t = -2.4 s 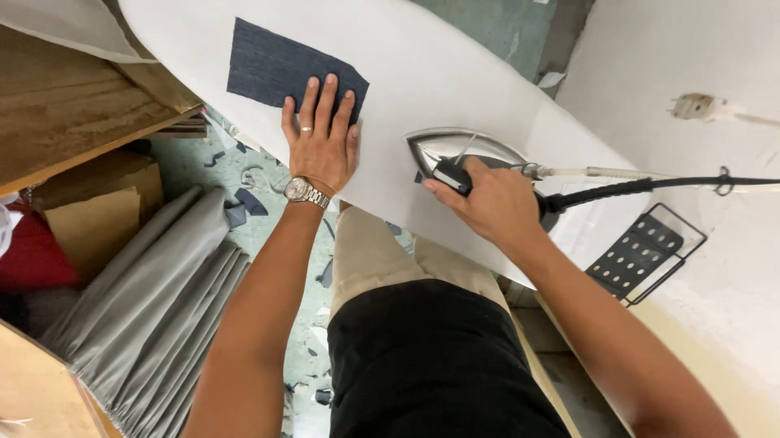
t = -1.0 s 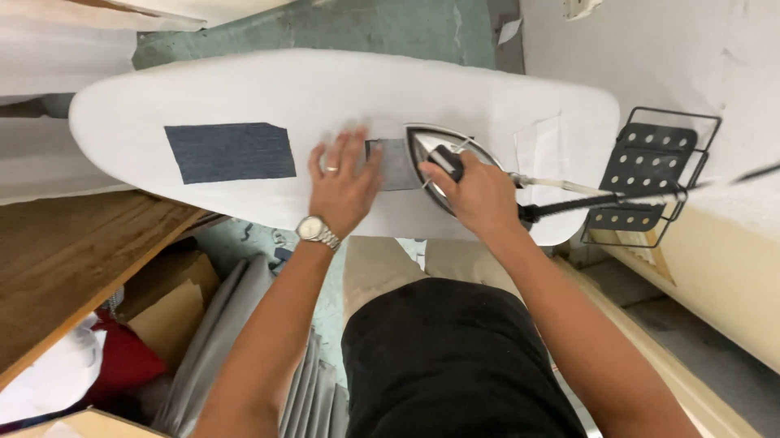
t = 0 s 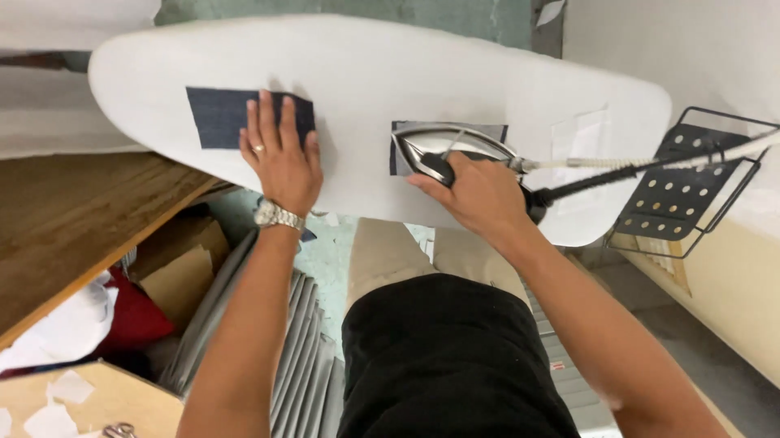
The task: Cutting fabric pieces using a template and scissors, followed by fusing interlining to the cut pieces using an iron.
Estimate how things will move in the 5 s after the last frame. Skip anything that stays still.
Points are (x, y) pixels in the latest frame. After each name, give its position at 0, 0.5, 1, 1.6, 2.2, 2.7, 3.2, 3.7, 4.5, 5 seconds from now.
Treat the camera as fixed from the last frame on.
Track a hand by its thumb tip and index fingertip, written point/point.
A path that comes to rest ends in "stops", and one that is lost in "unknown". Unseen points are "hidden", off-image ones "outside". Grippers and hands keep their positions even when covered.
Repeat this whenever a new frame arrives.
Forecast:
steam iron with black handle: (463, 161) (429, 156) (435, 171) (466, 195) (443, 153) (497, 172) (507, 189) (481, 147) (441, 180) (436, 186)
left hand: (315, 132)/(290, 100) (293, 121)/(271, 94) (290, 118)/(270, 87) (411, 122)/(386, 64) (343, 98)/(328, 64) (409, 168)/(419, 134) (415, 189)/(424, 146) (375, 82)/(374, 34) (370, 66)/(371, 27) (372, 65)/(374, 26)
right hand: (413, 180)/(457, 183) (376, 185)/(426, 170) (383, 201)/(432, 194) (413, 227)/(453, 207) (383, 177)/(432, 164) (489, 154)/(508, 180) (512, 162)/(513, 198) (439, 120)/(462, 149) (382, 190)/(425, 206) (373, 200)/(419, 215)

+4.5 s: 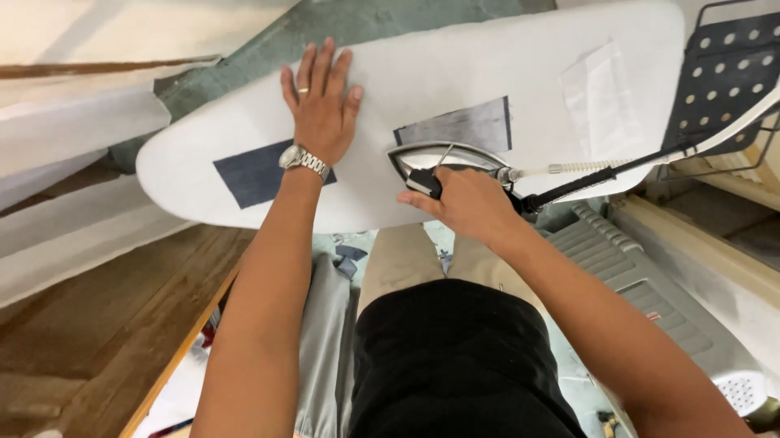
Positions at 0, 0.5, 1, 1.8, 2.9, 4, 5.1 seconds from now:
steam iron with black handle: (457, 170) (453, 176) (477, 143) (466, 130) (511, 137) (510, 153) (461, 144)
left hand: (358, 88)/(349, 52) (359, 86)/(351, 50) (333, 96)/(314, 61) (415, 240)/(390, 229) (402, 156)/(412, 133) (397, 151)/(406, 129) (341, 117)/(324, 98)
right hand: (403, 198)/(450, 199) (398, 210)/(447, 210) (418, 197)/(472, 178) (421, 192)/(459, 162) (467, 201)/(505, 172) (466, 198)/(513, 189) (404, 203)/(456, 181)

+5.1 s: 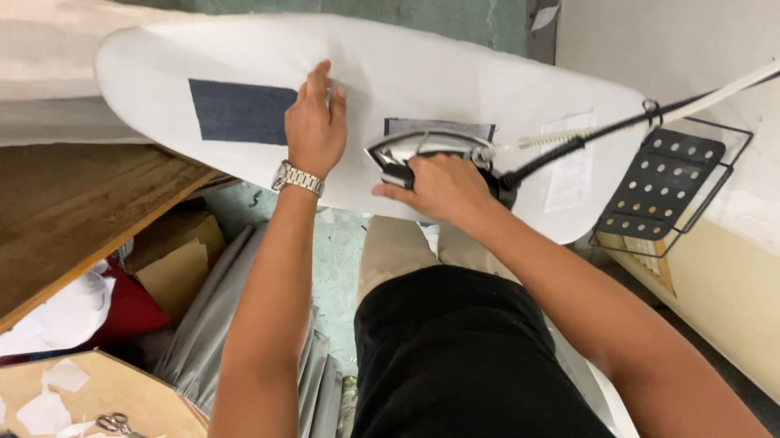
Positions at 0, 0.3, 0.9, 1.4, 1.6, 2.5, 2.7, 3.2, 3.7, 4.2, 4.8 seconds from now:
steam iron with black handle: (439, 158) (430, 183) (652, 198) (652, 189) stops
denim piece with white interlining: (440, 128) (440, 128) (443, 147) (361, 103) (247, 94) (205, 105) stops
dark blue denim piece: (247, 112) (247, 112) (247, 112) (247, 112) (247, 112) (422, 135) stops
white interlining sheet: (568, 161) (568, 161) (568, 161) (568, 161) (568, 161) (557, 153) (540, 169) (471, 168) (425, 135) stops
left hand: (338, 88)/(328, 64) (345, 95)/(334, 70) (404, 143)/(391, 123) (324, 109)/(306, 79) (210, 97)/(185, 66) (436, 194)/(438, 157) (512, 191)/(495, 122) (443, 160)/(464, 155) (371, 151)/(389, 134) (385, 132)/(366, 111) (426, 161)/(436, 141)
right hand: (374, 191)/(427, 188) (377, 221)/(425, 213) (735, 173)/(709, 219) unknown

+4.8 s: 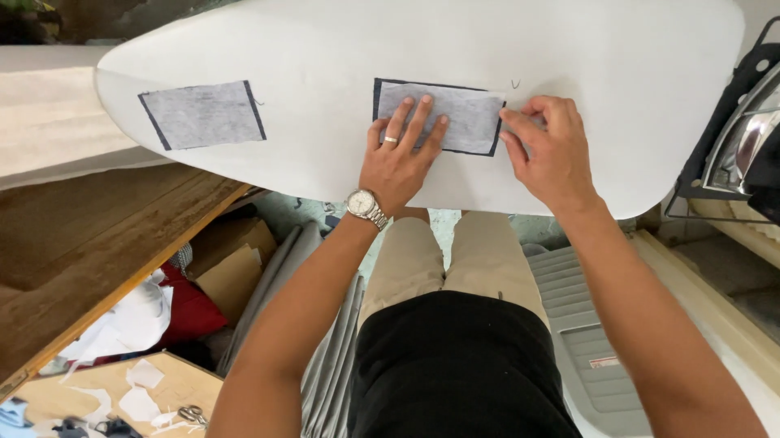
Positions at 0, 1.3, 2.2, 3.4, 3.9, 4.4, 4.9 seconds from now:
steam iron with black handle: (748, 140) outside (474, 132) (378, 119) (399, 119) (491, 128) (480, 118)
white interlining sheet: (441, 118) (403, 107) stops
left hand: (440, 145)/(447, 121) (414, 147)/(433, 113) (377, 135)/(384, 97) (309, 145)/(293, 117) (291, 165)/(274, 143) (375, 116)/(378, 94) (387, 135)/(388, 85)
right hand: (505, 132)/(506, 117) outside (434, 160)/(485, 135) (338, 152)/(382, 129) (335, 159)/(385, 140) (443, 165)/(489, 146) (426, 150)/(478, 132)

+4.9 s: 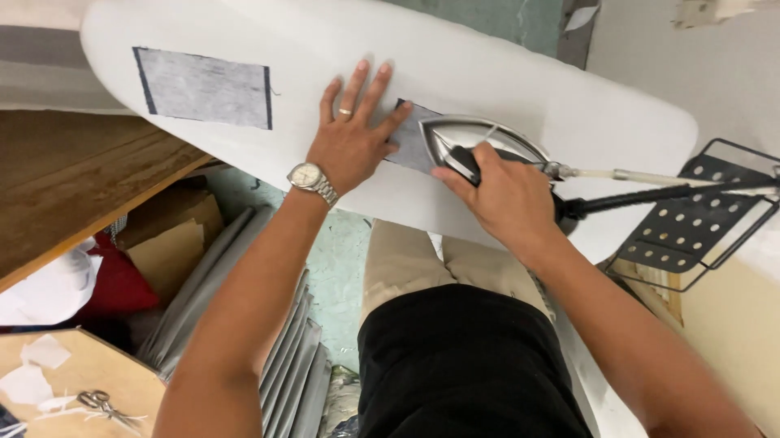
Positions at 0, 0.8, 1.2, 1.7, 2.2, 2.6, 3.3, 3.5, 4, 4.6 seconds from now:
steam iron with black handle: (490, 158) (442, 171) (447, 179) (468, 202) (470, 168) (447, 153) (439, 142) (447, 143) (447, 147) (440, 139)
left hand: (393, 149)/(409, 104) (396, 95)/(384, 41) (406, 111)/(378, 43) (404, 106)/(380, 35) (402, 59)/(384, 35) (392, 60)/(378, 48) (392, 42)/(379, 22) stops
right hand: (438, 177)/(484, 170) (380, 199)/(426, 177) (387, 204)/(432, 193) (413, 222)/(453, 213) (413, 185)/(461, 175) (381, 175)/(429, 159) (377, 149)/(429, 149) (394, 155)/(442, 151) (385, 153)/(431, 154) (376, 153)/(425, 140)

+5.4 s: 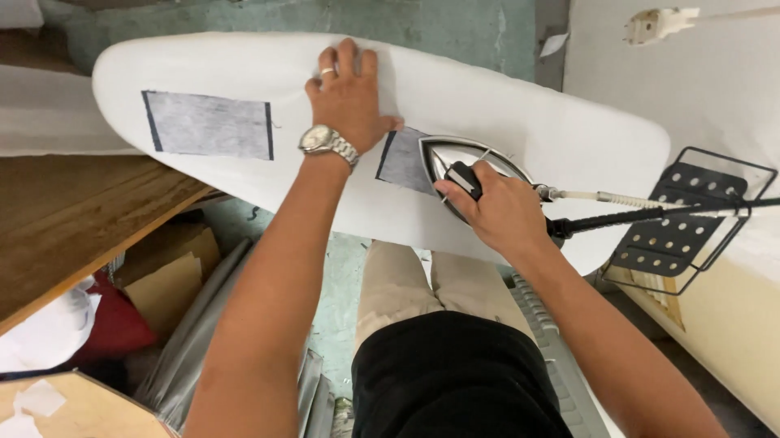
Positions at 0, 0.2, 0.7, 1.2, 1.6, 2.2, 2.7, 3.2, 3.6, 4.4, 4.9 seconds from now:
steam iron with black handle: (485, 180) (486, 180) (442, 157) (438, 186) (488, 202) (492, 180) (444, 152) (425, 171) (463, 196) (494, 216) (508, 204)
left hand: (403, 125)/(368, 56) (399, 113)/(374, 59) (390, 76)/(375, 64) (391, 81)/(375, 67) (412, 134)/(369, 56) (401, 97)/(372, 54) (394, 67)/(375, 66) (401, 85)/(373, 57) (409, 138)/(371, 52) (391, 134)/(367, 54) (408, 195)/(410, 157)
right hand: (443, 187)/(480, 178) (443, 196)/(481, 186) (392, 175)/(436, 163) (383, 212)/(427, 202) (445, 219)/(482, 204) (446, 191)/(487, 189) (388, 168)/(431, 156) (360, 193)/(384, 158) (408, 222)/(448, 208) (437, 238)/(468, 223) (456, 223)/(488, 216)

